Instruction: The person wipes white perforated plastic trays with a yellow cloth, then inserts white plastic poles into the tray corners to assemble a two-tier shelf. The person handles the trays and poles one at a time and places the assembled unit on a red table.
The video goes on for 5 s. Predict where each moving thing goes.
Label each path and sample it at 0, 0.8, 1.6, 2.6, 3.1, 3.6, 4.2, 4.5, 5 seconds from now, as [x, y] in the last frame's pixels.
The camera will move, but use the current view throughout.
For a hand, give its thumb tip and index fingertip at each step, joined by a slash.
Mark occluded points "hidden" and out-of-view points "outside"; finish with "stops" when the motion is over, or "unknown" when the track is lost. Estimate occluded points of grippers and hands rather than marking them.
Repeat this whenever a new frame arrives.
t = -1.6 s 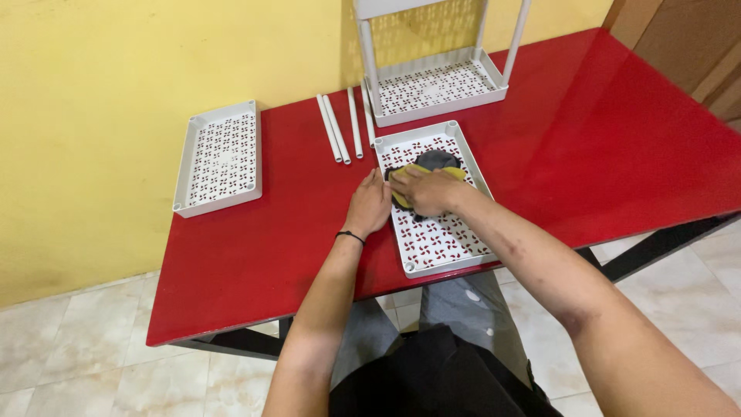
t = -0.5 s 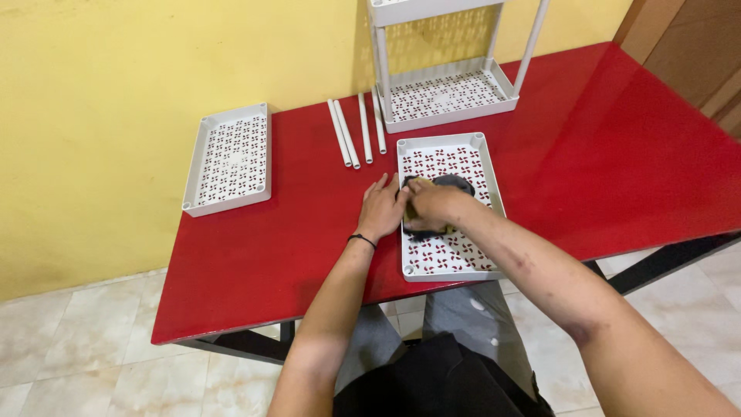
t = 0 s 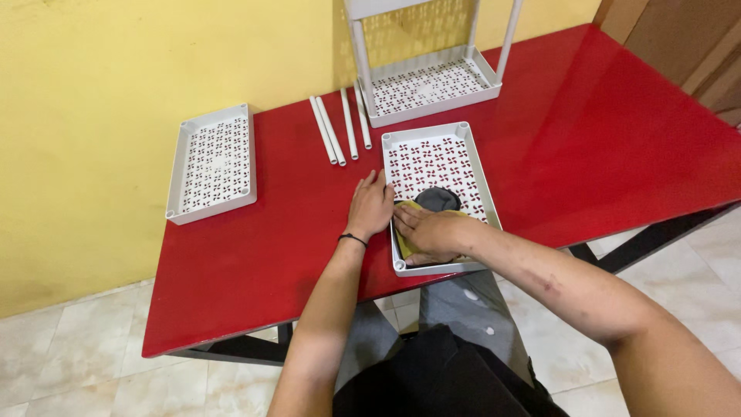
white perforated plastic tray: [439, 198] [435, 195] [435, 198] [435, 198] [436, 197] [436, 192] [439, 191] [437, 191] [465, 174]
yellow and grey cloth: [430, 221] [430, 158] [445, 152] [432, 161] [434, 160] [428, 212] [424, 156] [421, 219] [431, 182]
right hand: [411, 267]/[395, 218] [398, 164]/[415, 142] [421, 164]/[437, 142] [414, 182]/[408, 176] [413, 170]/[405, 153] [415, 232]/[408, 215] [416, 177]/[398, 155] [432, 239]/[410, 238] [417, 201]/[400, 173]

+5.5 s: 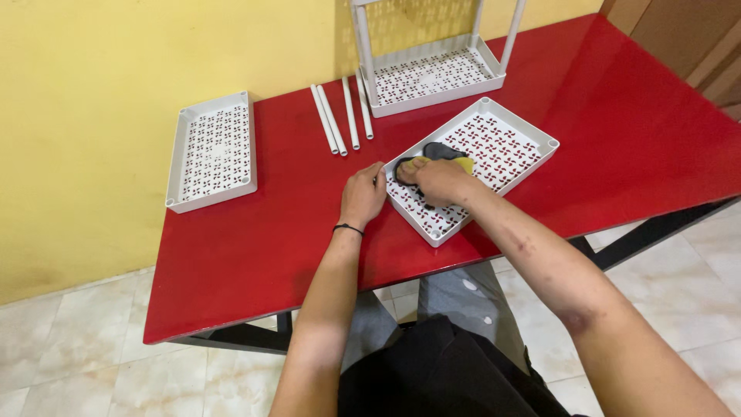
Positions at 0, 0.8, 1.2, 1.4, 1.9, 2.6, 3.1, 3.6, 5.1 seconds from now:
yellow and grey cloth: [433, 168] [450, 169] [434, 181] [457, 171] [437, 192] [439, 190] [443, 190] [442, 193] [484, 198]
left hand: [383, 170]/[385, 166] [380, 165]/[382, 160] [382, 168]/[383, 161] [383, 168]/[384, 160] [385, 171]/[386, 163] [384, 176]/[382, 159] [383, 177]/[381, 160] [385, 179]/[383, 161] [420, 197]/[416, 171]
right hand: [434, 197]/[399, 179] [448, 182]/[413, 174] [425, 201]/[403, 180] [437, 186]/[426, 171] [411, 221]/[401, 190] [424, 226]/[402, 198] [414, 215]/[414, 177] [411, 210]/[419, 172] [473, 215]/[465, 204]

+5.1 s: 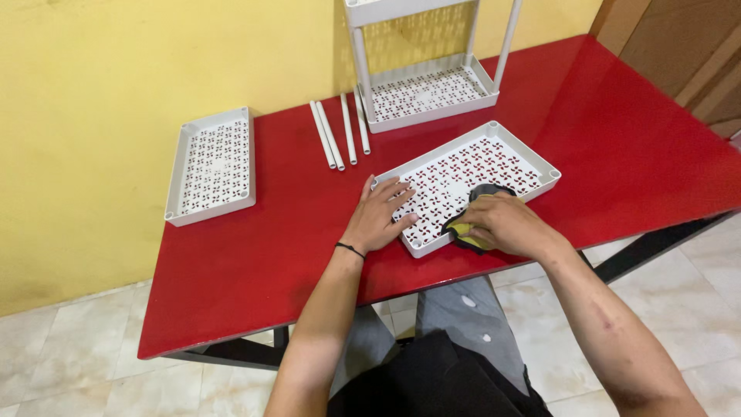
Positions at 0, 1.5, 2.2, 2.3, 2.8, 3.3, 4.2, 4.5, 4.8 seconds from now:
white perforated plastic tray: [461, 185] [433, 167] [453, 201] [456, 204] [465, 218] [470, 222] [468, 220] [470, 214] [469, 208]
yellow and grey cloth: [479, 218] [389, 142] [476, 144] [471, 152] [463, 177] [420, 183] [423, 183] [425, 183] [422, 177]
left hand: [417, 215]/[413, 190] [331, 177]/[343, 169] [353, 164]/[376, 172] [364, 167]/[374, 186] [384, 189]/[377, 186] [379, 196]/[377, 180] [387, 208]/[377, 180] stops
right hand: [468, 234]/[460, 223] [375, 178]/[365, 158] [451, 157]/[451, 144] [443, 166]/[443, 155] [442, 191]/[433, 183] [407, 201]/[396, 192] [411, 201]/[400, 191] [406, 206]/[397, 193] [415, 204]/[397, 190]

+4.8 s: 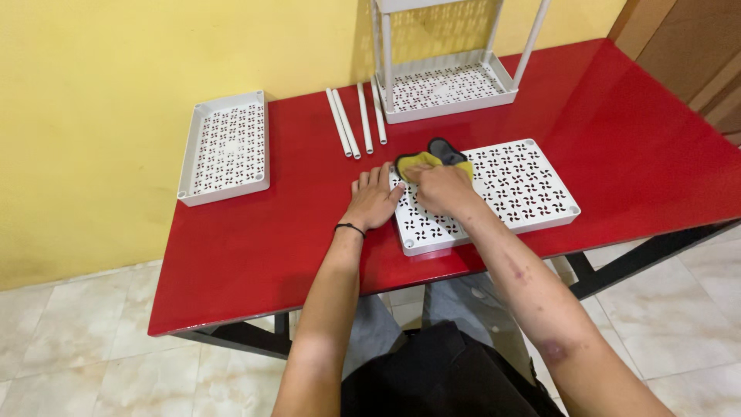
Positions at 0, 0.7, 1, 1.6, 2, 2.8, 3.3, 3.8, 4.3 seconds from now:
white perforated plastic tray: [480, 196] [487, 199] [477, 199] [479, 200] [475, 203] [473, 202] [470, 202] [462, 197] [461, 195]
yellow and grey cloth: [434, 163] [492, 169] [492, 163] [494, 161] [526, 159] [535, 159] [506, 165] [498, 163] [523, 168]
left hand: [402, 189]/[388, 165] [414, 188]/[401, 163] [431, 198]/[402, 164] [437, 190]/[425, 160] [434, 190]/[426, 164] [433, 189]/[423, 160] [433, 188]/[422, 161] [427, 184]/[417, 156] [423, 181]/[413, 153]
right hand: [426, 190]/[408, 176] [464, 185]/[456, 169] [463, 179]/[454, 167] [472, 180]/[463, 167] [490, 171]/[498, 151] [506, 166]/[502, 149] [490, 177]/[484, 156] [477, 177]/[479, 159] [494, 172]/[503, 157]

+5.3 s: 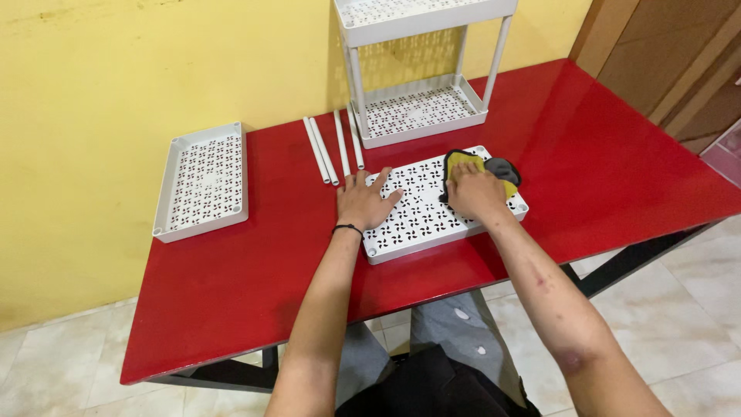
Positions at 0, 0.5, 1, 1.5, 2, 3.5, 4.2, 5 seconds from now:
white perforated plastic tray: [438, 203] [438, 200] [439, 204] [437, 204] [438, 201] [434, 183] [427, 184] [434, 156]
yellow and grey cloth: [479, 175] [479, 183] [510, 183] [516, 197] [472, 206] [560, 183] stops
left hand: [401, 193]/[387, 168] [401, 192]/[387, 168] [401, 194]/[388, 170] [402, 192]/[389, 169] [383, 196]/[382, 178] [373, 194]/[352, 172] [378, 201]/[352, 178] [367, 186]/[356, 174]
right hand: [452, 181]/[456, 166] [460, 191]/[466, 182] [493, 185]/[496, 182] [490, 202]/[497, 181] [449, 221]/[445, 200] [530, 181]/[525, 168] [488, 188]/[510, 166] [523, 96]/[537, 77]

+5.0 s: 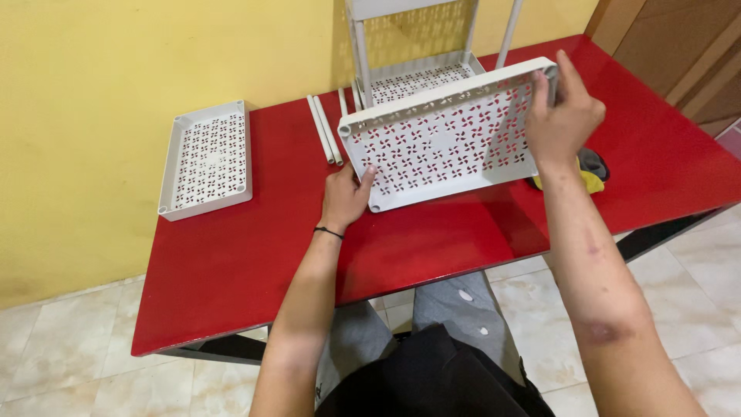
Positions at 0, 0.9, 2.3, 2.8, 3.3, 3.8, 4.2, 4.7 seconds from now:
white perforated plastic tray: [446, 136] [449, 176] [443, 166] [443, 167] [446, 167] [441, 165] [426, 155] [432, 158]
white plastic pole: [357, 97] [357, 97] [361, 84] [349, 92] [350, 95] [346, 99] [338, 99] [338, 99]
white plastic pole: [343, 102] [343, 102] [343, 102] [343, 102] [343, 102] [343, 102] [333, 118] [376, 80]
left hand: [375, 166]/[364, 153] [378, 175]/[361, 173] [364, 171]/[357, 143] [369, 172]/[354, 149] [366, 171]/[357, 146] [363, 171]/[352, 145] [355, 166]/[340, 146] [364, 173]/[348, 150]
right hand: [542, 73]/[558, 52] [422, 128]/[439, 120] [362, 143]/[359, 136] [363, 150]/[361, 144] [354, 129]/[349, 122] [364, 139]/[352, 130] [339, 148]/[353, 140] [368, 100]/[373, 99]

